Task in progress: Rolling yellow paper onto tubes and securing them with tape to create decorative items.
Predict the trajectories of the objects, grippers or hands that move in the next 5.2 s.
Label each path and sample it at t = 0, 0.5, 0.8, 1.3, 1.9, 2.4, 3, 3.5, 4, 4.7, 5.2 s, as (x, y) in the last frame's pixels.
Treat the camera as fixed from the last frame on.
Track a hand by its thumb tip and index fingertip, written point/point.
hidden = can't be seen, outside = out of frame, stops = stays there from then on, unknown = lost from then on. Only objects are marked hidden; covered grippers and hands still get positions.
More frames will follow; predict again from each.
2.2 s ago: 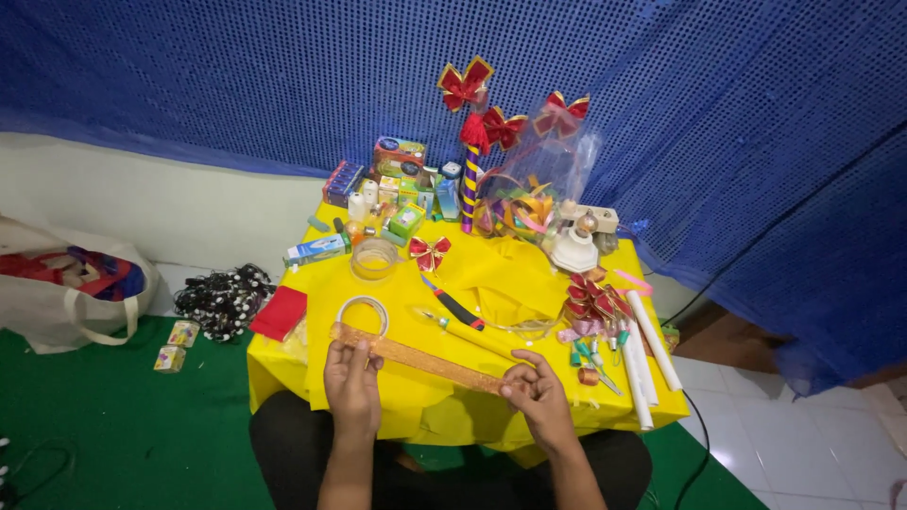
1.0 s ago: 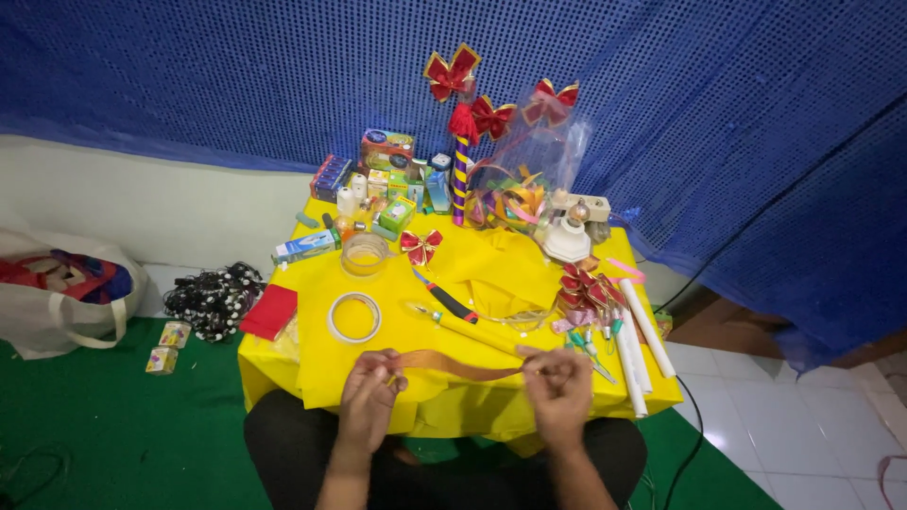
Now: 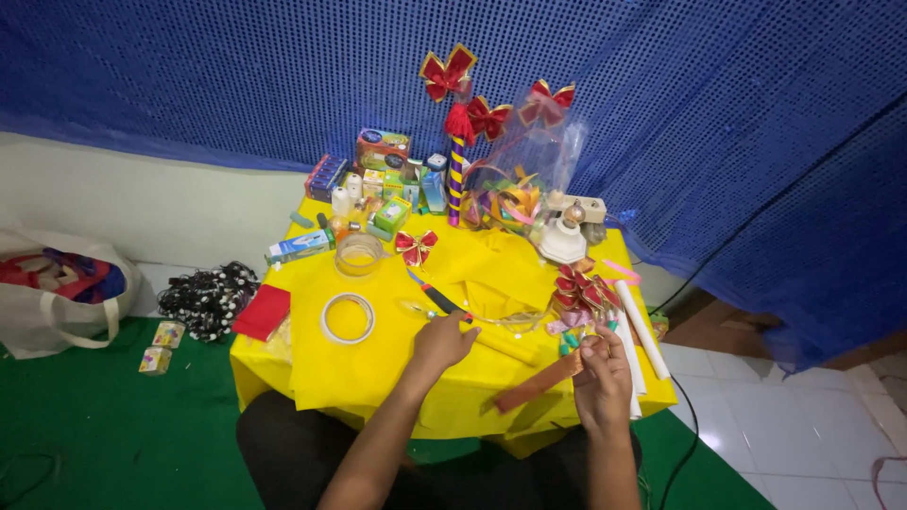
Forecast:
copper-orange ribbon strip: (541, 381) (545, 377) (549, 386) (522, 375) (499, 386) (491, 382) (487, 381) (501, 404) (490, 399) (487, 391) (485, 389)
yellow tube with candle bulb: (479, 337) (468, 330) (427, 312) (443, 340) (452, 343) (450, 355) (455, 363) (456, 363) (460, 367) stops
left hand: (475, 331)/(459, 318) (466, 333)/(456, 307) (450, 310)/(440, 297) (451, 347)/(430, 322) (465, 358)/(446, 323) (461, 359)/(449, 327) (463, 368)/(463, 330) (464, 372)/(466, 330) (471, 375)/(471, 334) (469, 378)/(466, 335) (475, 373)/(469, 338)
right hand: (586, 353)/(599, 327) (581, 350)/(593, 319) (574, 349)/(597, 311) (529, 349)/(533, 315) (506, 359)/(512, 326) (499, 357)/(506, 346) (497, 360)/(490, 359) (485, 361)/(483, 357) stops

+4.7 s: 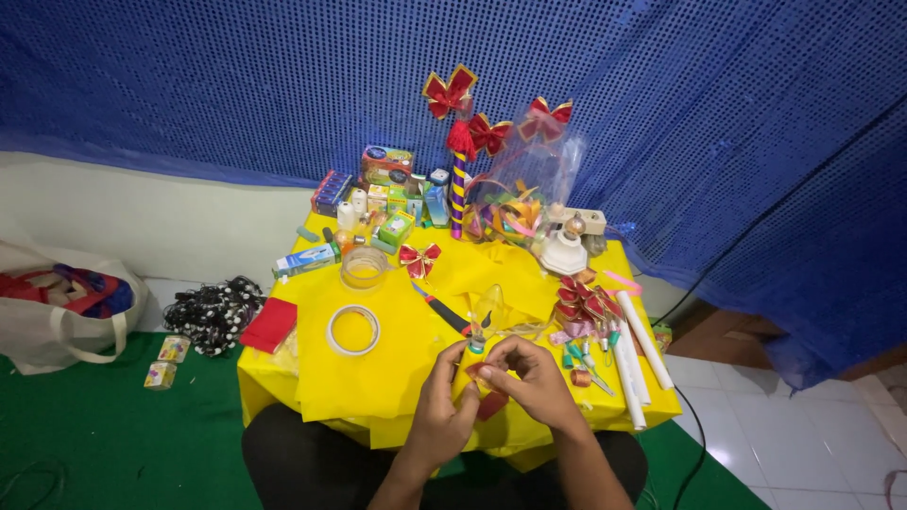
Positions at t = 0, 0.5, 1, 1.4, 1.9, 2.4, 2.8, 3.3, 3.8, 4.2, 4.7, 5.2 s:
copper-orange ribbon strip: (490, 402) (489, 401) (485, 401) (483, 402) (488, 403) (480, 375) (479, 372) (477, 370) stops
yellow tube with candle bulb: (463, 380) (466, 379) (464, 378) (459, 384) (463, 389) (454, 399) (455, 396) (452, 388) (451, 386) (455, 377) stops
left hand: (473, 389)/(470, 347) (478, 384)/(472, 350) (472, 376)/(473, 352) (474, 380)/(475, 356) (479, 385)/(480, 363) (457, 373)/(463, 352) (465, 387)/(459, 353) (469, 386)/(460, 358) (464, 384)/(470, 352) (459, 377)/(462, 348) (463, 380)/(463, 347) (461, 376)/(453, 347)
right hand: (485, 373)/(487, 365) (485, 371)/(487, 365) (483, 375)/(487, 364) (479, 376)/(480, 353) (481, 377)/(487, 360) (492, 378)/(495, 378) (497, 375)/(498, 377) (495, 377)/(497, 377) (493, 377)/(493, 378) stops

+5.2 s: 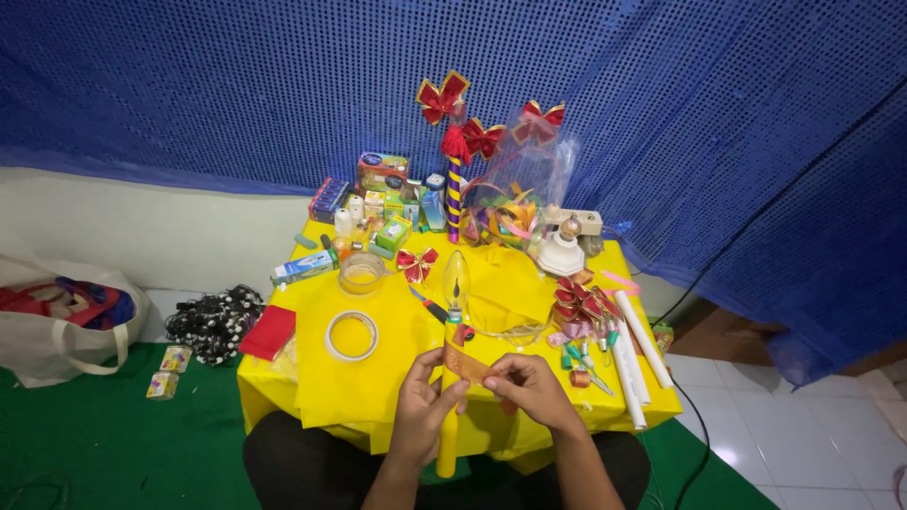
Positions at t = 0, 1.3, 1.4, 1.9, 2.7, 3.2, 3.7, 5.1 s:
copper-orange ribbon strip: (469, 368) (464, 366) (464, 365) (462, 366) (436, 364) (429, 377) (434, 380) (434, 386)
yellow tube with candle bulb: (451, 377) (448, 372) (452, 372) (456, 378) (436, 375) (441, 389) stops
left hand: (457, 379)/(448, 350) (459, 382)/(449, 353) (462, 384)/(452, 355) (463, 382)/(464, 360) (430, 369)/(430, 355) (442, 391)/(442, 370) (449, 400)/(447, 370) (455, 406)/(447, 371)
right hand: (488, 387)/(490, 385) (486, 382)/(488, 384) (488, 381)/(490, 382) (477, 386)/(478, 387) (477, 422)/(450, 423) (491, 430)/(477, 414) (496, 422)/(470, 422) (496, 423)/(474, 416)

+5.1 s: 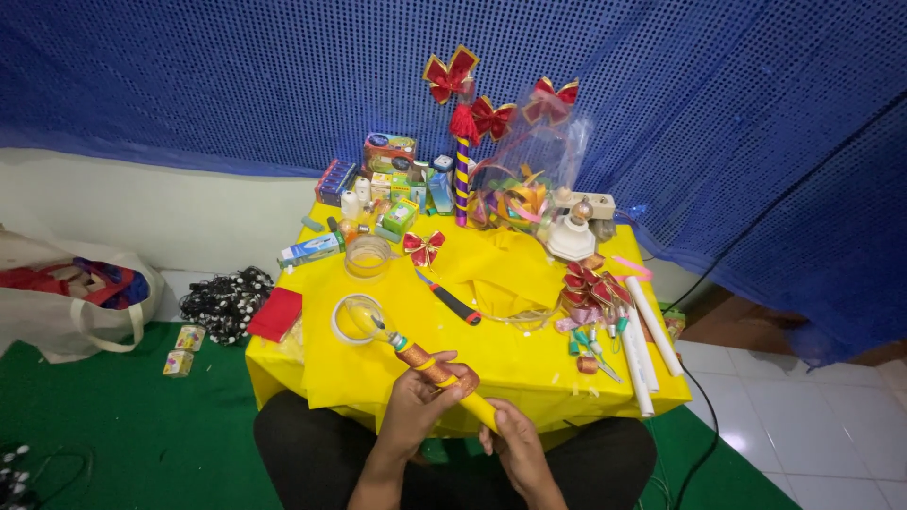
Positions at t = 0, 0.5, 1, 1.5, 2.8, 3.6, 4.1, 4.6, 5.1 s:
copper-orange ribbon strip: (439, 373) (437, 375) (442, 374) (444, 377) (445, 380) (467, 336) (472, 330) stops
yellow tube with candle bulb: (446, 380) (444, 380) (448, 378) (448, 381) (448, 383) (467, 336) (476, 330) (487, 328) (484, 332)
left hand: (460, 393)/(452, 358) (458, 392)/(451, 357) (461, 395)/(454, 358) (464, 400)/(459, 362) (468, 399)/(456, 382) (476, 356)/(472, 323) (472, 357)/(473, 336) (467, 350)/(477, 352) (466, 353)/(472, 347)
right hand: (501, 411)/(480, 403) (510, 408)/(485, 397) (492, 418)/(483, 398) (496, 414)/(478, 403) (483, 389)/(477, 388) (491, 344)/(493, 345) (500, 337)/(498, 337) (512, 338)/(509, 333) (511, 338)/(508, 333)

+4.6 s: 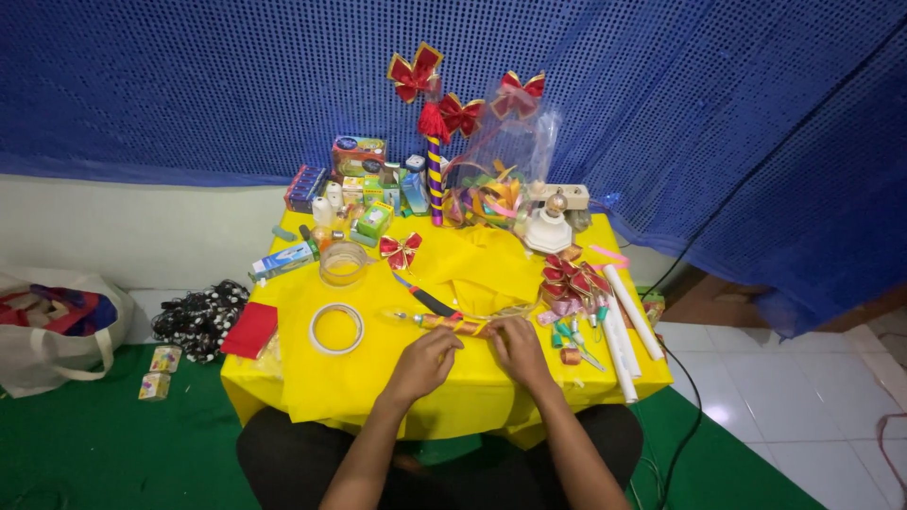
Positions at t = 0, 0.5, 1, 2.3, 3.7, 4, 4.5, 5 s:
copper-orange ribbon strip: (462, 326) (458, 334) (466, 334) (436, 336) stops
yellow tube with candle bulb: (466, 327) (462, 335) (472, 337) (429, 337) stops
white tape roll: (336, 329) (336, 329) (336, 329) (353, 320) (443, 377) (440, 375) (402, 355) (377, 354)
left hand: (449, 350)/(459, 351) (450, 353)/(455, 347) (448, 352)/(456, 346) (359, 347)/(359, 335) (437, 394)/(438, 388) (427, 394)/(435, 383) (382, 376)/(395, 370) (382, 363)/(400, 355)
right hand: (494, 334)/(491, 330) (494, 335)/(491, 330) (489, 334)/(496, 322) (555, 321)/(535, 313) (462, 390)/(458, 365) (460, 383)/(452, 363) (441, 307)/(441, 293) (428, 302)/(431, 292)

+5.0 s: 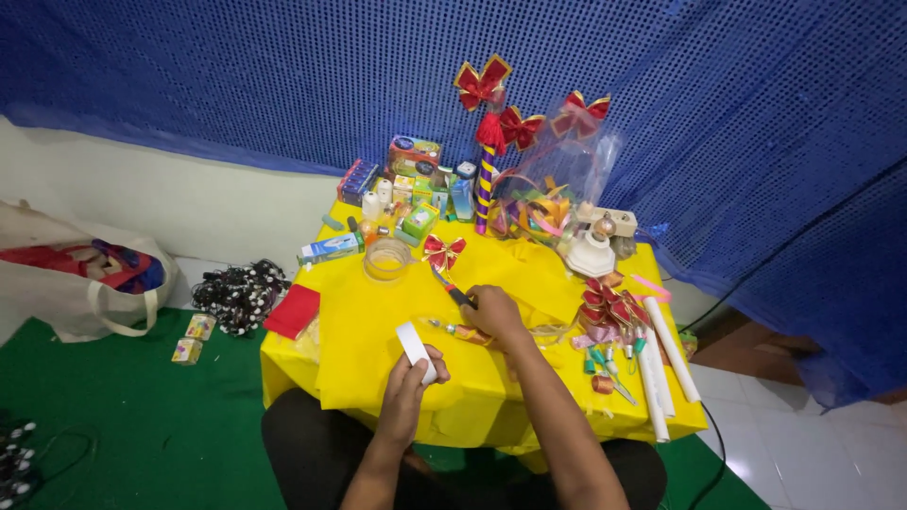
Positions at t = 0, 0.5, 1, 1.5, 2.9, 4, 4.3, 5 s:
white tape roll: (417, 353) (436, 353) (465, 364) (460, 364) (460, 364) (458, 363) (455, 362) (414, 344)
red and black utility knife: (459, 296) (516, 316) (554, 390) (547, 403) (516, 414) (502, 406) (507, 406) (566, 380)
left hand: (421, 363)/(439, 357) (440, 375)/(454, 369) (469, 397)/(472, 383) (459, 389)/(469, 382) (466, 402)/(472, 383) (464, 396)/(474, 385) (461, 396)/(467, 377) (419, 374)/(427, 355)
right hand: (468, 309)/(471, 300) (520, 322)/(514, 312) (563, 407)/(558, 385) (553, 420)/(548, 396) (534, 437)/(537, 412) (518, 425)/(523, 404) (522, 424)/(527, 404) (564, 399)/(580, 385)

